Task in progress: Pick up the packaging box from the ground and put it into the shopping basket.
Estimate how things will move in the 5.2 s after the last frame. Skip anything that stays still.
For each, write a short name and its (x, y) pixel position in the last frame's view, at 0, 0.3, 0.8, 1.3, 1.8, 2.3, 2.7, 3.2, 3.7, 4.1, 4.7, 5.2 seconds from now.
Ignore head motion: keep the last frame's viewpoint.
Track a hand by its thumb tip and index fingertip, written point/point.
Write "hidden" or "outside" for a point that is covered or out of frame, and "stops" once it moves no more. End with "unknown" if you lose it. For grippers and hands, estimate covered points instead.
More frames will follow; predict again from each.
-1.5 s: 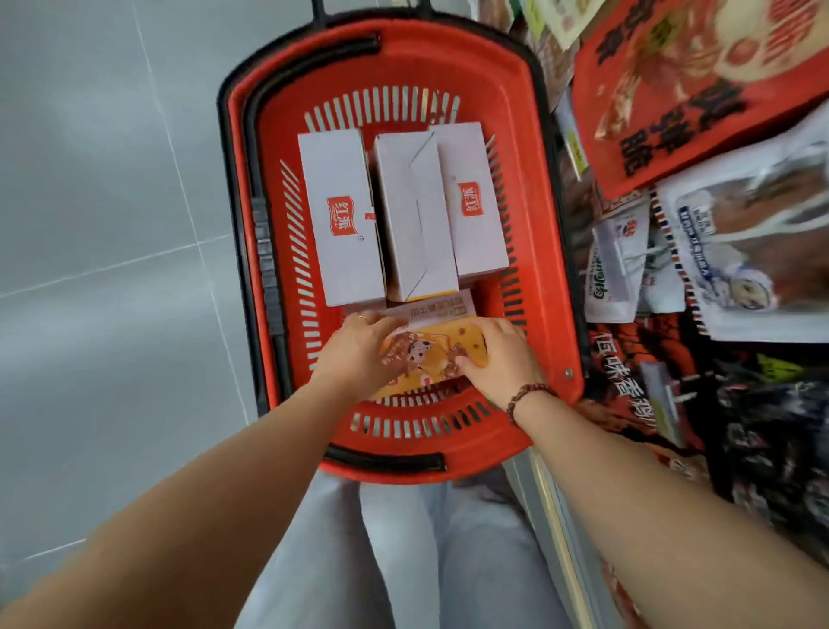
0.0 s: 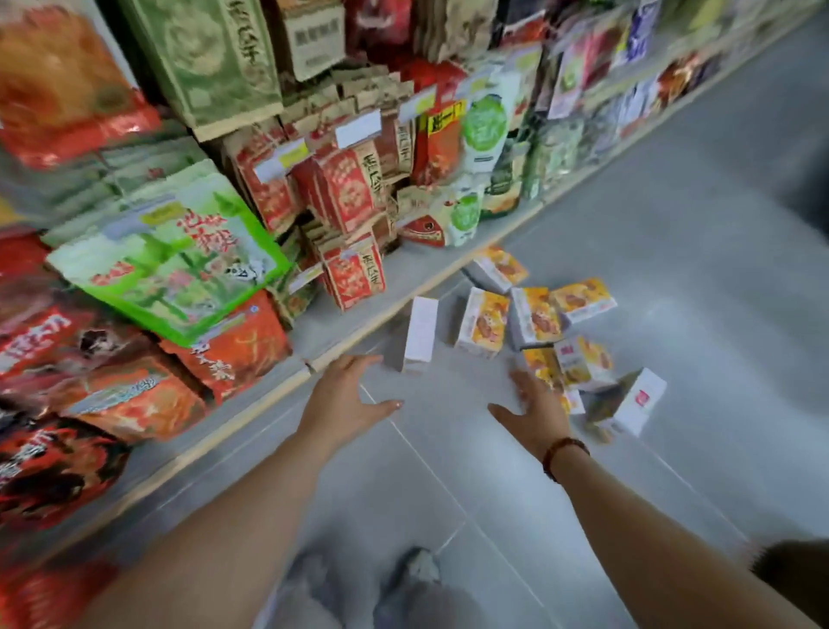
yellow and white snack box: (420, 333) (420, 333) (420, 333) (420, 333) (421, 329) (379, 310) (245, 328) outside outside outside outside outside
left hand: (404, 404)/(379, 363) (432, 362)/(411, 327) (434, 312)/(408, 293) (438, 343)/(404, 328) (427, 351)/(400, 335) (400, 332)/(350, 317) (281, 378)/(164, 358) outside outside outside outside outside
right hand: (487, 406)/(508, 375) (495, 367)/(513, 343) (468, 304)/(469, 286) (436, 316)/(434, 301) (427, 313)/(429, 307) (391, 289)/(383, 274) (270, 284)/(224, 231) outside outside outside outside outside

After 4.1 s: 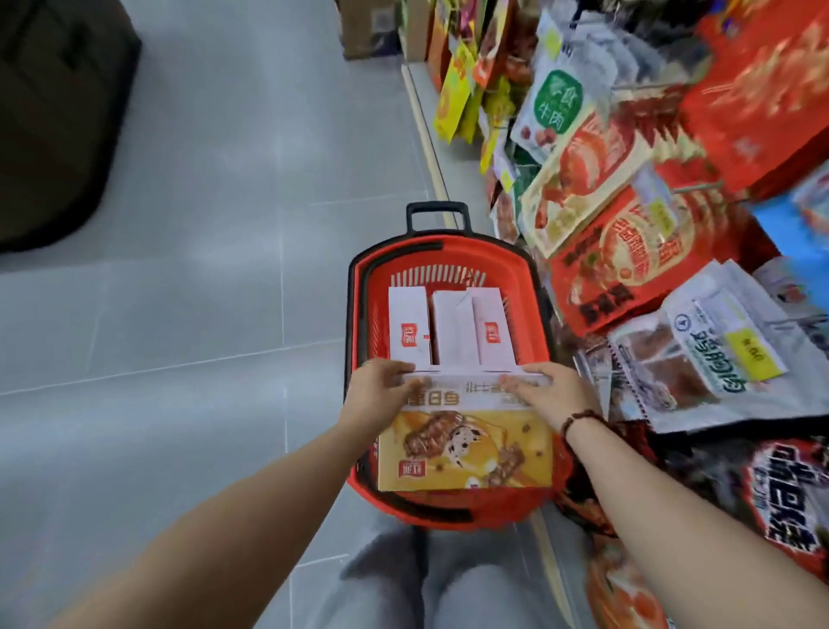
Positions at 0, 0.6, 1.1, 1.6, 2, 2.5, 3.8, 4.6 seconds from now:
left hand: (430, 378)/(413, 367) (432, 405)/(418, 400) (423, 456)/(436, 405) (434, 451)/(435, 404) (446, 448)/(452, 408) outside outside outside
right hand: (495, 371)/(518, 368) (477, 396)/(493, 392) (462, 462)/(463, 408) (467, 451)/(472, 407) (500, 478)/(520, 453) outside unknown

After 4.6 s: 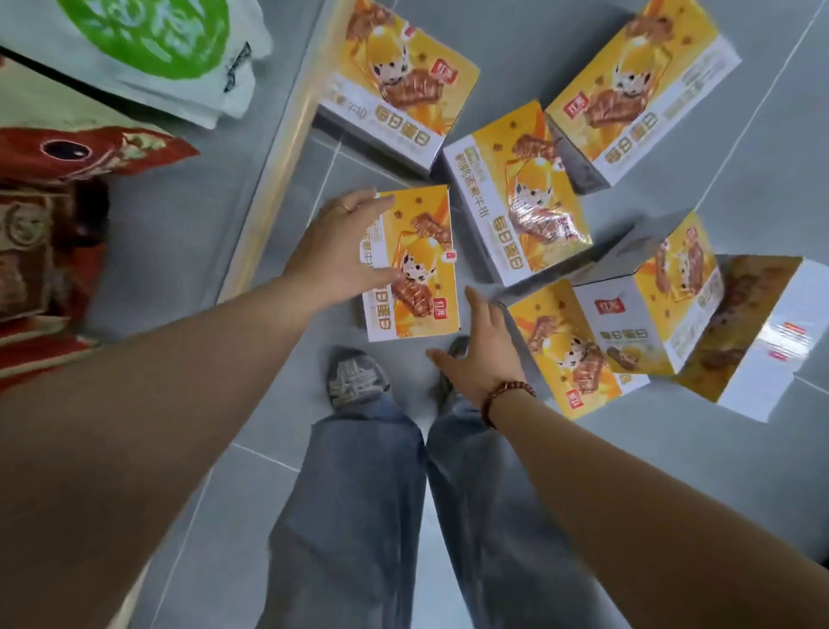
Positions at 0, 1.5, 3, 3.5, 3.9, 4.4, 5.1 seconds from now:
yellow and white snack box: (409, 263) hidden hidden hidden hidden outside outside

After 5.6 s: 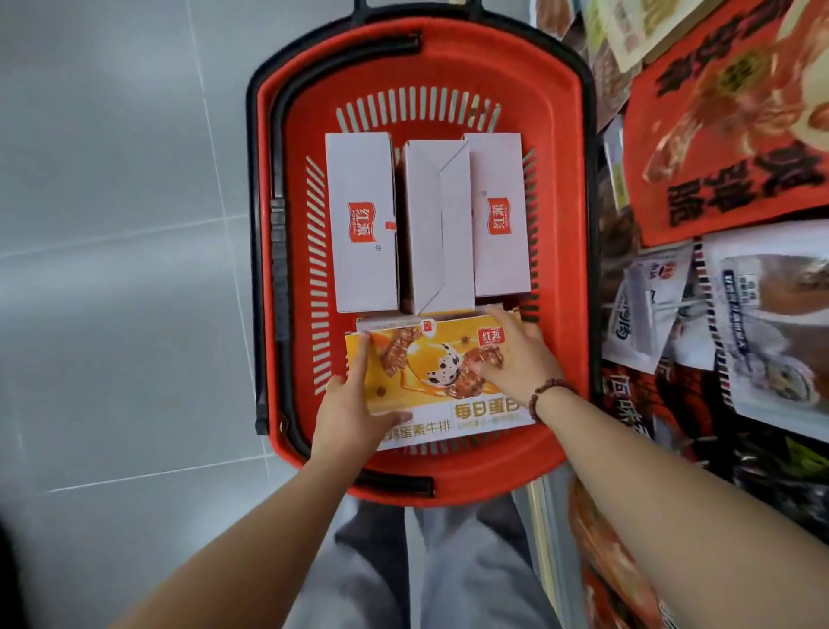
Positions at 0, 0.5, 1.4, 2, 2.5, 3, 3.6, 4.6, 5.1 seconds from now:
yellow and white snack box: (438, 381) (455, 381) stops
left hand: (409, 412)/(357, 329) (442, 401)/(415, 224) unknown
right hand: (472, 363)/(484, 305) (535, 396)/(597, 309) unknown

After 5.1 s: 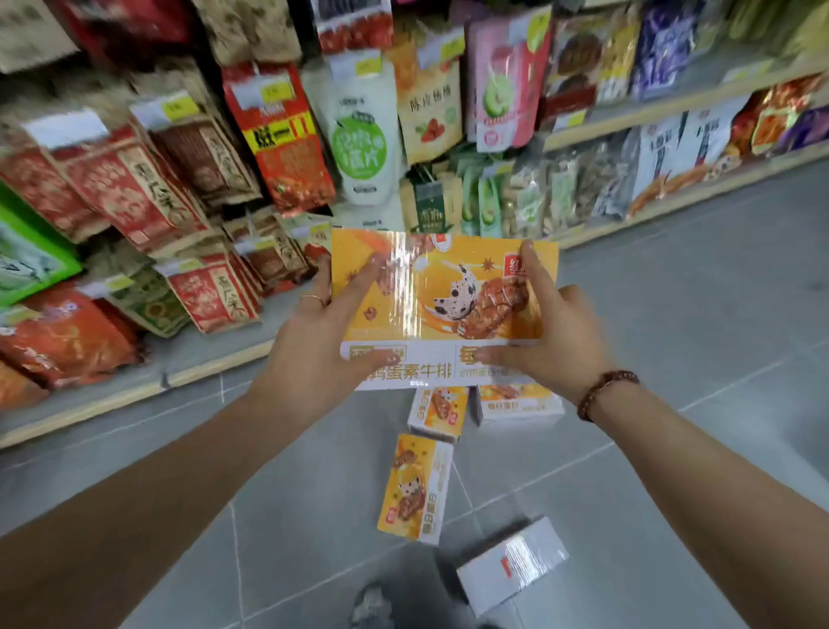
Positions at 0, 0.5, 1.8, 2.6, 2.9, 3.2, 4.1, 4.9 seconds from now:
yellow and white snack box: (444, 309) hidden outside outside outside outside outside hidden

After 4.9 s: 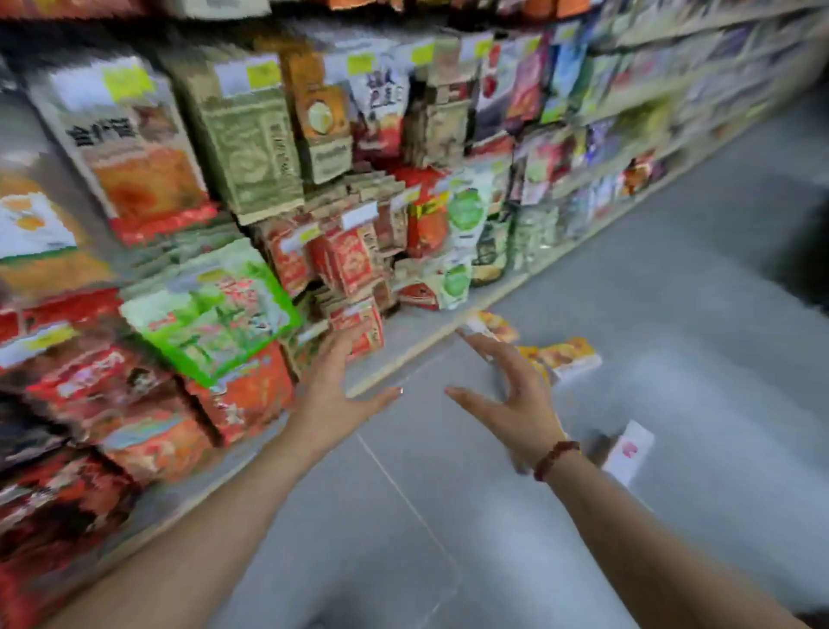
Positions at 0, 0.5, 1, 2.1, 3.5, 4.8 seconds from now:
yellow and white snack box: (624, 454) (624, 454) (624, 454) (624, 454) (679, 357) (455, 372)
left hand: (405, 391)/(376, 330) (641, 406)/(636, 350) (637, 333)/(633, 296) (657, 417)/(621, 406) (707, 388)/(655, 353) (439, 491)/(347, 566)
right hand: (444, 391)/(462, 344) (691, 439)/(710, 405) (700, 365)/(704, 341) (665, 399)/(640, 381) (700, 347)/(654, 332) (417, 213)/(344, 153)

